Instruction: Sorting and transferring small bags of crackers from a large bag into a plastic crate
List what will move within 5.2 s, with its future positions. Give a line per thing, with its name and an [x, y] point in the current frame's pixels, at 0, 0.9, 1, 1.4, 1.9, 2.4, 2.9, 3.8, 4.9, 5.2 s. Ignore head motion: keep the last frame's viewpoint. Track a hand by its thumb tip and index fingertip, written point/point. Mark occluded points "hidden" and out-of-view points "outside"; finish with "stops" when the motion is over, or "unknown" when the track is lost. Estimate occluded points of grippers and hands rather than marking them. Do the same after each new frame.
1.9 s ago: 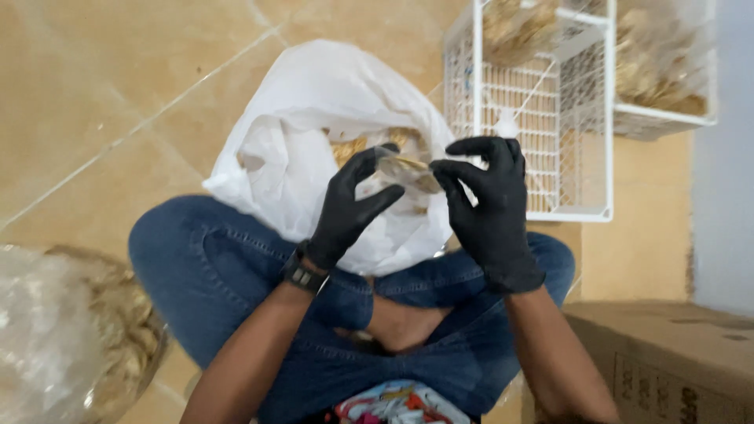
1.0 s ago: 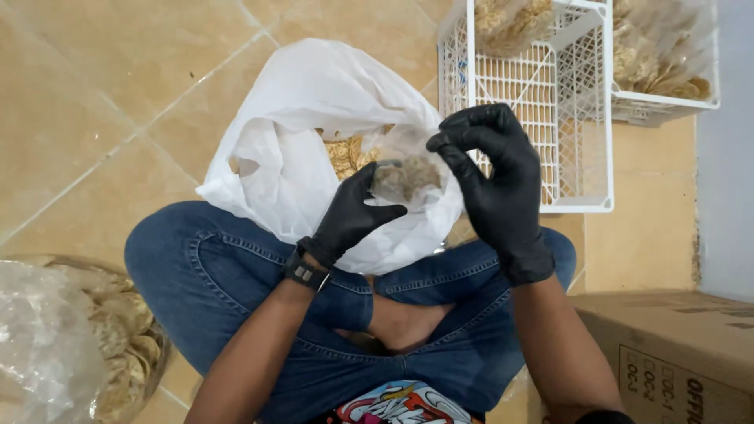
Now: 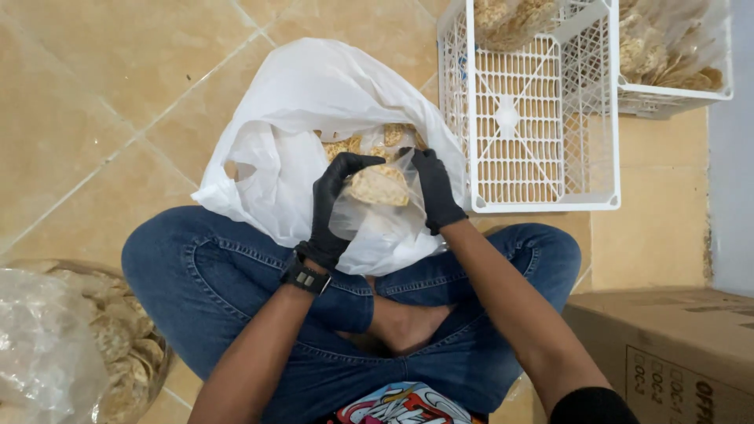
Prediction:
small clear cracker bag: [378, 188] [389, 173] [393, 173] [388, 177] [393, 174] [395, 177] [386, 173] [381, 179] [380, 180] [367, 183]
round golden cracker: hidden [440, 154] [482, 147] [437, 161] [428, 167] [399, 176] hidden hidden hidden hidden
left hand: [378, 183]/[374, 164] [376, 187]/[372, 169] [375, 184]/[371, 169] [382, 190]/[374, 173] [386, 188]/[379, 171] [386, 189]/[384, 170] [397, 192]/[378, 166] [388, 182]/[376, 159] [382, 187]/[377, 168] [390, 187]/[379, 171]
right hand: [411, 165]/[412, 153] [451, 156]/[459, 141] [510, 148]/[525, 131] [483, 146]/[472, 130] [476, 161]/[453, 145] [440, 181]/[439, 178] [472, 156]/[449, 124] [422, 161]/[426, 153] [422, 181]/[401, 170] [388, 189]/[378, 179]

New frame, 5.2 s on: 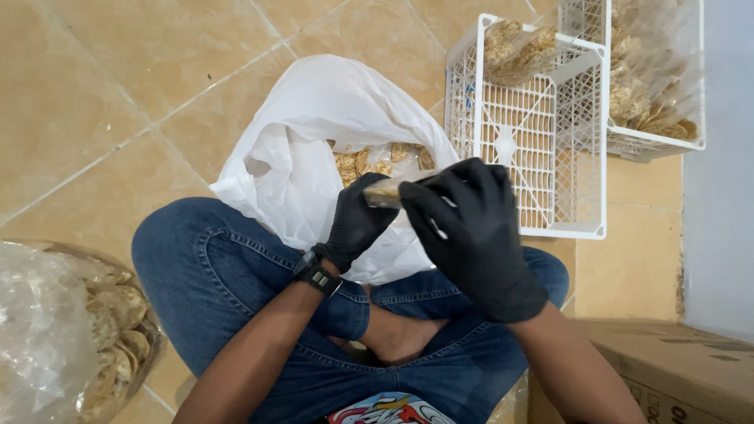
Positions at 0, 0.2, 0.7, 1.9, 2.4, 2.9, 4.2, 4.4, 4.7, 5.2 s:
small clear cracker bag: [384, 193] [387, 187] [386, 193] [389, 191] [394, 195] [396, 193] [379, 183] [378, 177] [384, 184] [391, 188]
round golden cracker: hidden hidden hidden [398, 151] [455, 212] [407, 200] hidden hidden hidden hidden
round golden cracker: hidden hidden hidden hidden hidden hidden [423, 152] [425, 157] [449, 179] [397, 185]
left hand: [400, 201]/[390, 185] [398, 206]/[391, 188] [400, 206]/[388, 178] [385, 180]/[384, 171] [391, 195]/[388, 177] [393, 196]/[386, 181] [381, 190]/[369, 169] [382, 190]/[364, 167] [382, 198]/[376, 186] [388, 199]/[383, 188]
right hand: [411, 198]/[405, 188] [408, 201]/[399, 192] [499, 153]/[487, 139] [405, 155]/[407, 148] [489, 216]/[489, 204] [423, 205]/[423, 209] [424, 171]/[429, 168] [437, 171]/[441, 166] [482, 185]/[482, 182] [421, 189]/[419, 191]

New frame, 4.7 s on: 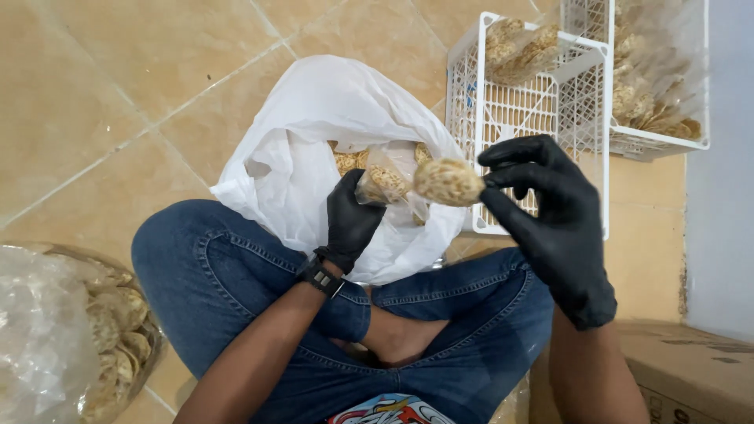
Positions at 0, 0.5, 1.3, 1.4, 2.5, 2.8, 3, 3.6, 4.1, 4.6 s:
small clear cracker bag: [384, 185] [391, 190] [366, 169] [370, 172] [387, 182] [389, 183] [391, 181] [387, 191] [396, 193] [396, 191]
round golden cracker: [449, 183] [396, 188] hidden hidden hidden hidden hidden hidden hidden hidden
round golden cracker: hidden hidden [423, 153] [421, 152] [457, 176] [422, 178] [420, 167] hidden hidden hidden
left hand: [382, 199]/[375, 187] [388, 201]/[382, 189] [374, 186]/[358, 164] [374, 189]/[359, 163] [382, 193]/[371, 178] [383, 192]/[370, 180] [383, 191]/[373, 181] [387, 197]/[379, 188] [400, 199]/[386, 190] [392, 204]/[385, 186]
right hand: [482, 189]/[482, 187] [420, 193]/[418, 194] [412, 181]/[424, 163] [411, 170]/[433, 150] [469, 174]/[490, 166] [447, 182]/[447, 176] [445, 174]/[442, 167] [410, 188]/[413, 199] [410, 209]/[407, 203] [425, 219]/[416, 219]

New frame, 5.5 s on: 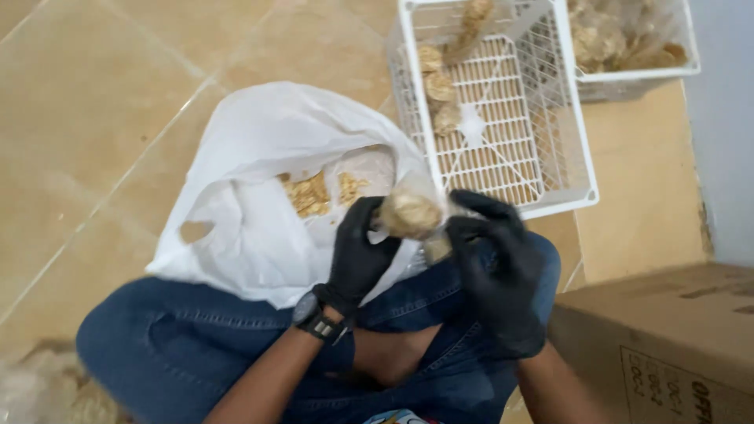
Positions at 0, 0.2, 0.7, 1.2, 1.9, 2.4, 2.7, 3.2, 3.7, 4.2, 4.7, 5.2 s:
small clear cracker bag: [411, 212] [511, 146] [521, 38] [506, 38] [500, 46] stops
small clear cracker bag: [439, 87] [439, 87] [439, 87] [440, 79] [436, 85] [431, 84] [457, 65] [442, 38] [416, 41] [415, 55] [427, 42] [431, 52]
left hand: [402, 230]/[387, 199] [506, 175]/[491, 147] [522, 63]/[502, 41] [450, 112]/[451, 115] [445, 108]/[445, 114] [452, 118]/[448, 116] [475, 70]/[480, 58] outside outside outside outside [392, 83]/[385, 85]
right hand: [452, 229]/[453, 226] [580, 124]/[595, 124] outside [552, 21]/[558, 14] [505, 94]/[511, 88] [449, 127]/[462, 126] [489, 58]/[485, 75] [457, 62]/[481, 42] [432, 36]/[460, 17] [449, 27]/[452, 24] [457, 30]/[474, 10] [506, 117]/[512, 96]

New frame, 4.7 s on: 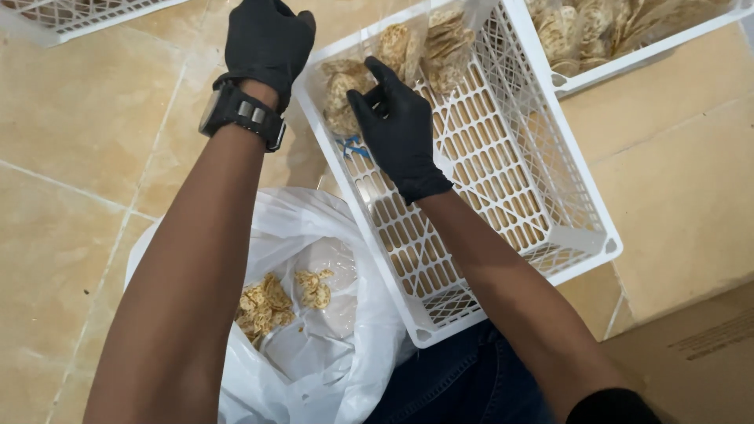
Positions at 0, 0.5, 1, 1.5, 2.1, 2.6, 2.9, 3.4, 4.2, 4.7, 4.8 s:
small clear cracker bag: [342, 92] [340, 107] stops
small clear plastic bag: hidden hidden hidden hidden outside outside outside outside [364, 389] hidden hidden
large white plastic bag: [271, 309] [271, 309] [271, 309] [244, 326] [247, 318] [261, 314] [245, 392] outside outside [156, 418] outside
left hand: [310, 15]/[296, 33] [246, 242]/[243, 241] [303, 415]/[300, 392] outside [260, 390]/[251, 379] [152, 334]/[161, 315] outside/[184, 418] outside outside/[288, 420] [185, 401]/[189, 397] [152, 412]/[151, 411]
right hand: [353, 93]/[367, 61] [434, 214]/[435, 183] [411, 381]/[407, 365] [399, 327]/[410, 323] outside/[449, 413] outside outside outside [420, 398]/[415, 385] outside/[354, 403] outside/[287, 422]

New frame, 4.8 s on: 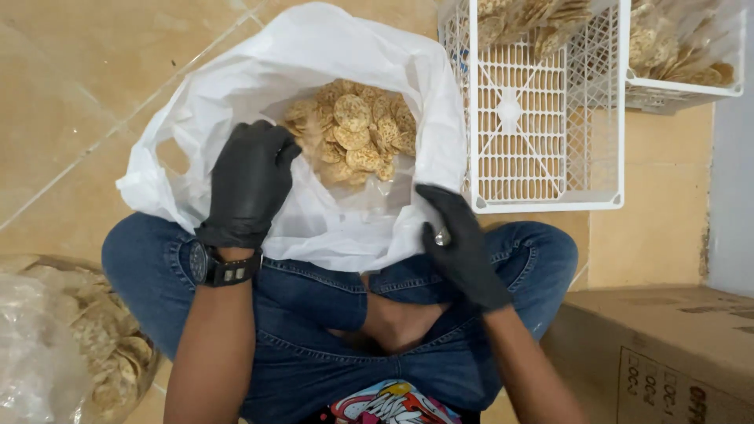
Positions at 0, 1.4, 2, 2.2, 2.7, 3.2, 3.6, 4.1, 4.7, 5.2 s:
small clear plastic bag: hidden [379, 195] [349, 181] [368, 183] [371, 187] [375, 188] [375, 193] [377, 200] [375, 187] [386, 195]
large white plastic bag: [309, 141] [316, 173] stops
round golden cracker: hidden hidden hidden hidden [421, 180] [409, 174] [443, 175] [376, 188] [377, 173] [372, 218]
left hand: [294, 150]/[292, 150] [378, 199]/[376, 190] [349, 171]/[343, 179] [355, 182]/[351, 173] [372, 185]/[356, 183] [376, 200]/[345, 189] [384, 202]/[337, 194] [391, 202]/[367, 190] [374, 178]/[384, 159] [374, 180]/[388, 171]
right hand: [425, 222]/[421, 190] [392, 187]/[402, 185] [369, 170]/[368, 154] [366, 171]/[372, 158] [412, 187]/[422, 173] [423, 183]/[429, 176] [466, 180]/[468, 153] [401, 189]/[388, 172] [386, 192]/[375, 148] [399, 181]/[394, 175]

